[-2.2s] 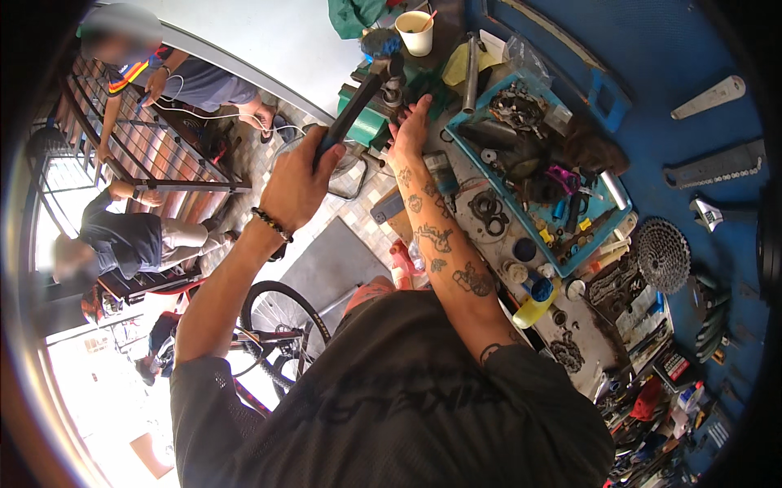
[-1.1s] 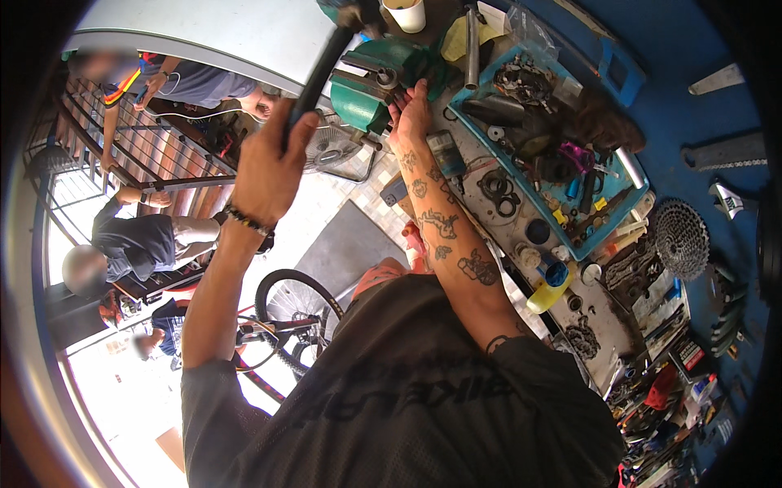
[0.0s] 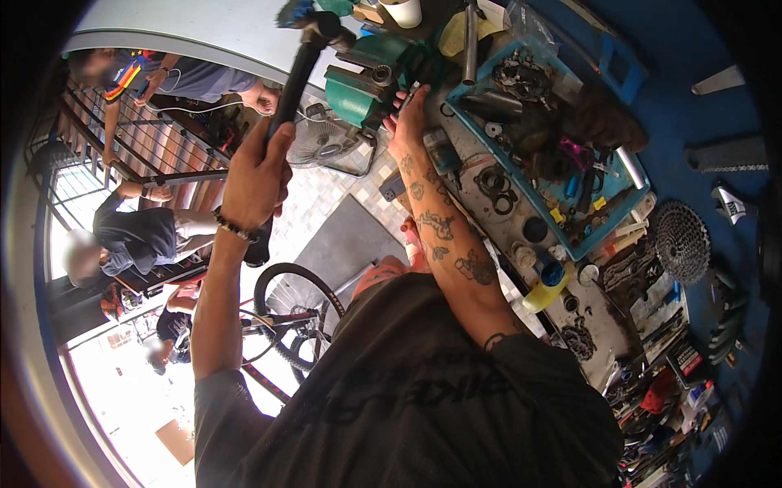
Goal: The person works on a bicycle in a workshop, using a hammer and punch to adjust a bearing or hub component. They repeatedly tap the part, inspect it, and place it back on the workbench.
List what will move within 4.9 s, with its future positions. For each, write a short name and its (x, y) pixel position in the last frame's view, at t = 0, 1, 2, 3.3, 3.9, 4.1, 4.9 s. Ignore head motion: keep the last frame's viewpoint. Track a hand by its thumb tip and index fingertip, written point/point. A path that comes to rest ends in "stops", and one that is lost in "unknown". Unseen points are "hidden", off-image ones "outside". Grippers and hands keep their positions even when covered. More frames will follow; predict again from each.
black-handled hammer: (282, 120) (317, 275) (366, 362) (582, 348) stops
cylindrical metal hub body: (382, 76) hidden (391, 390) (610, 414) (602, 409) (603, 416) (593, 428)
dark metal punch rod: hidden hidden hidden (613, 420) (619, 412) (615, 426) (600, 432)
left hand: (290, 128)/(292, 147) (319, 301)/(329, 301) (378, 400)/(380, 382) (579, 367)/(591, 354) (600, 403)/(607, 401) (600, 410)/(608, 409) (588, 429)/(598, 416)
right hand: (430, 86)/(398, 95) (352, 227)/(346, 227) (398, 392)/(392, 379) (609, 416)/(613, 402) (610, 408)/(615, 402) (605, 420)/(610, 415) (595, 428)/(603, 426)

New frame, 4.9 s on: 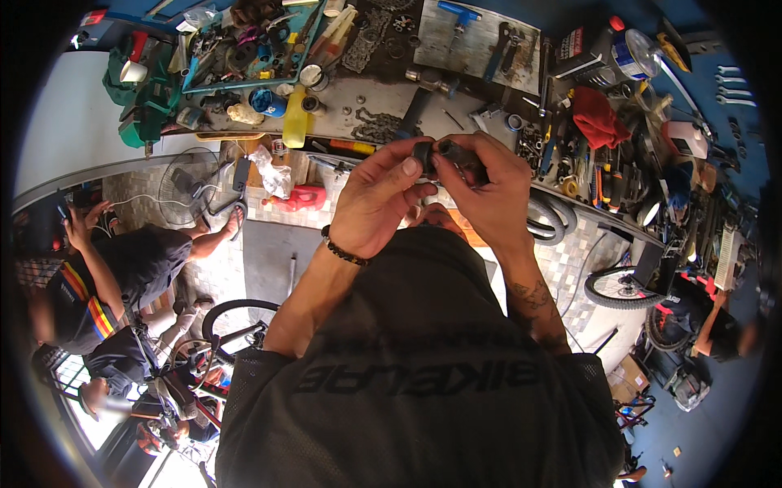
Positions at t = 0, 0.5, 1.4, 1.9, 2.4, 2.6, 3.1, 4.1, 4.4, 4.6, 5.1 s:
cylindrical metal hub body: (423, 156) (423, 161) (391, 159) (360, 173) (356, 186) (346, 193) (351, 171) (344, 195) (320, 224) (317, 226) (325, 220)
dark metal punch rod: (462, 159) (453, 163) (489, 72) (486, 64) (420, 43) (397, 47) (449, 33) (487, 67) (436, 37) (415, 39) (373, 74)
left hand: (408, 162)/(423, 142) (409, 163)/(426, 150) (364, 167)/(397, 137) (338, 185)/(360, 149) (336, 198)/(354, 167) (329, 205)/(345, 174) (350, 177)/(349, 154) (355, 181)/(353, 172) (330, 213)/(328, 206) (328, 211)/(325, 205) (334, 210)/(331, 200)
right hand: (442, 159)/(446, 144) (439, 169)/(442, 149) (476, 81)/(484, 78) (476, 74)/(480, 69) (418, 57)/(420, 49) (397, 58)/(400, 51) (435, 36)/(438, 40) (478, 56)/(488, 60) (429, 34)/(444, 32) (407, 47)/(425, 33) (362, 76)/(380, 64)

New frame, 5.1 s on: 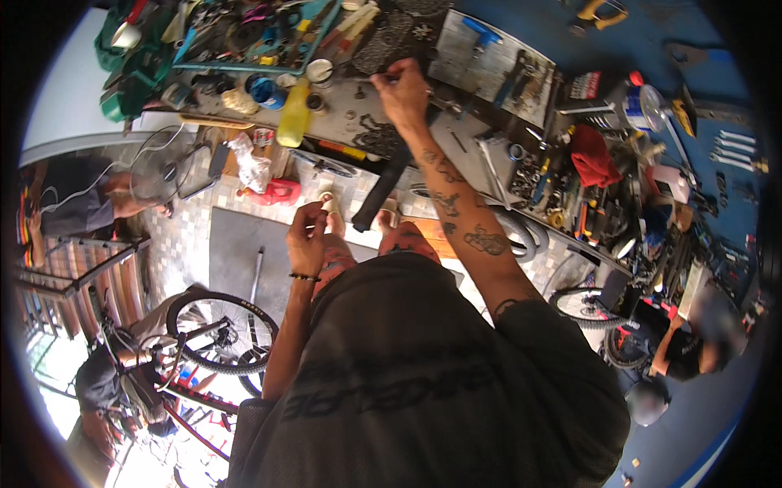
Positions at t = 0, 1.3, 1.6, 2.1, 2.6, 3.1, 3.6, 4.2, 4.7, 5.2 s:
black-handled hammer: (396, 166) (482, 179) (696, 286) (730, 284) (728, 261) (724, 235) (716, 229) stops
cylindrical metal hub body: (310, 226) hidden hidden hidden hidden hidden (305, 168) (370, 154) (388, 209) (395, 224)
dark metal punch rod: (384, 79) (378, 95) stops
left hand: (321, 217)/(319, 205) (421, 249)/(410, 219) (396, 197)/(401, 180) (364, 183)/(367, 168) (344, 203)/(345, 188) (346, 203)/(348, 189) (321, 158)/(311, 144) (361, 173)/(350, 143) (367, 173)/(373, 188) (368, 191)/(378, 204)
right hand: (371, 79)/(392, 70) (470, 158)/(462, 144) (704, 292)/(694, 258) unknown

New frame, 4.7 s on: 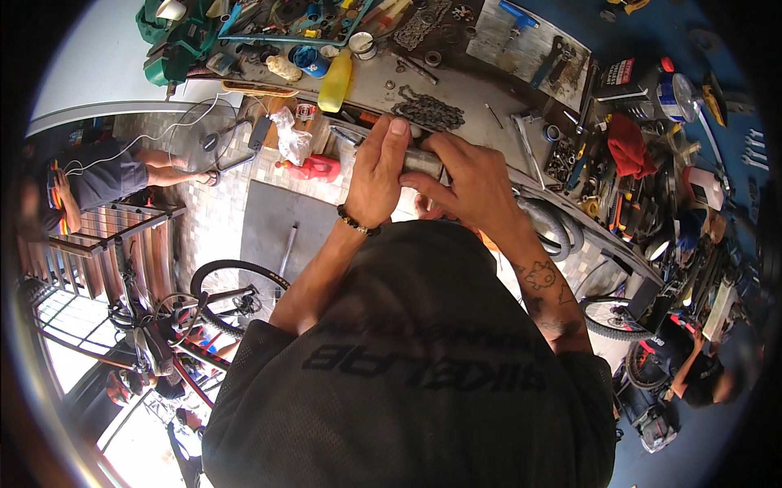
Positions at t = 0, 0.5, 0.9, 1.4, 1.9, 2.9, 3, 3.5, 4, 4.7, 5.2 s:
cylindrical metal hub body: (419, 162) (425, 177) (424, 157) (416, 163) (402, 163) (393, 162) (386, 159) (392, 168) (402, 154) (208, 98) (197, 42)
small dark ring: hidden hidden hidden hidden (423, 163) (427, 191) (454, 154) (472, 117) (462, 124) hidden hidden
left hand: (399, 122)/(406, 142) (400, 141)/(410, 157) (420, 174)/(415, 133) (424, 195)/(407, 139) (422, 185)/(406, 138) (406, 186)/(398, 146) (400, 180)/(389, 141) (406, 191)/(392, 146) (407, 176)/(392, 135) (186, 152)/(191, 144) (190, 115)/(182, 109)
right hand: (404, 186)/(428, 152) (411, 199)/(433, 170) (439, 167)/(429, 168) (436, 161)/(409, 151) (432, 164)/(433, 144) (447, 174)/(447, 163) (462, 149)/(466, 136) (471, 119)/(475, 110) (400, 171)/(405, 139) (203, 111)/(211, 104) (193, 56)/(199, 44)

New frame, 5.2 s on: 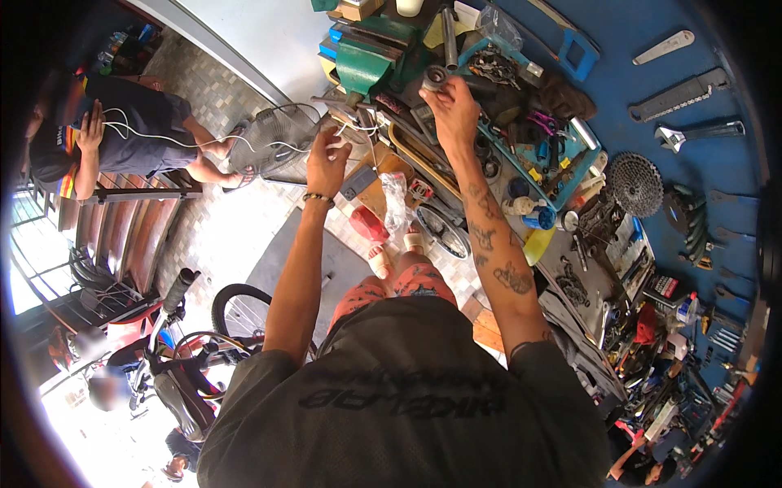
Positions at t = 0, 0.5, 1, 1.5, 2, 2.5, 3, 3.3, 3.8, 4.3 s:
cylindrical metal hub body: (435, 81) (420, 58) (406, 66) (406, 69) (397, 64) stops
metal vise handle: (342, 118) (342, 118) (342, 118) (369, 118) (343, 100) (339, 98) (338, 96) (354, 105) (348, 113) (355, 110)
left hand: (348, 147)/(335, 128) (375, 134)/(375, 136) (356, 133)/(368, 133) (361, 126)/(375, 132) (332, 100)/(342, 97) (333, 104)/(339, 99) (334, 103)/(342, 99) (346, 108)/(354, 109) (378, 121)/(381, 137) (348, 110)/(361, 115)
right hand: (422, 93)/(434, 83) (411, 71)/(422, 62) (401, 78)/(411, 67) (402, 83)/(411, 69) (399, 85)/(408, 67) (399, 55)/(411, 60) stops

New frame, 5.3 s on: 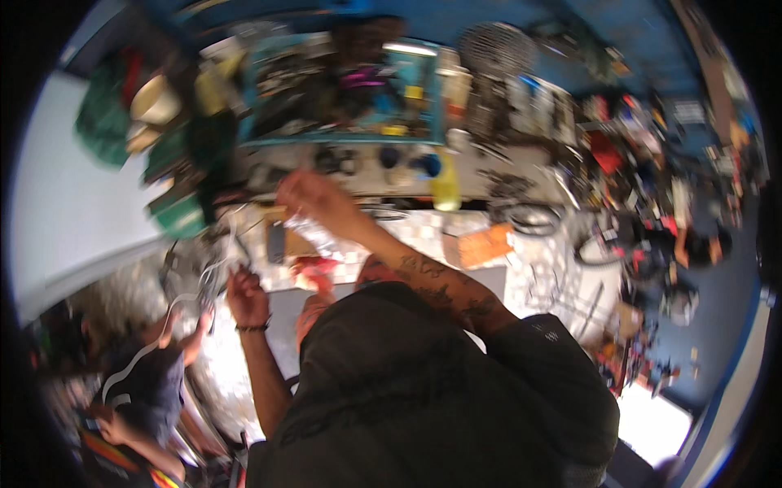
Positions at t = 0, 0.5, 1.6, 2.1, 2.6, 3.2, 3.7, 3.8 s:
left hand: (228, 271)/(238, 262) (282, 268)/(294, 264) (340, 315)/(348, 310) (361, 332)/(368, 335) (373, 324)/(375, 329) (380, 339)/(377, 341) (383, 326)/(379, 324) (382, 325)/(379, 322)
right hand: (290, 195)/(286, 192) (488, 223)/(490, 222) (576, 146)/(575, 145) (584, 135)/(577, 143) (499, 155)/(499, 150) (490, 157)/(488, 151) (550, 184)/(550, 178) (559, 188)/(559, 182)

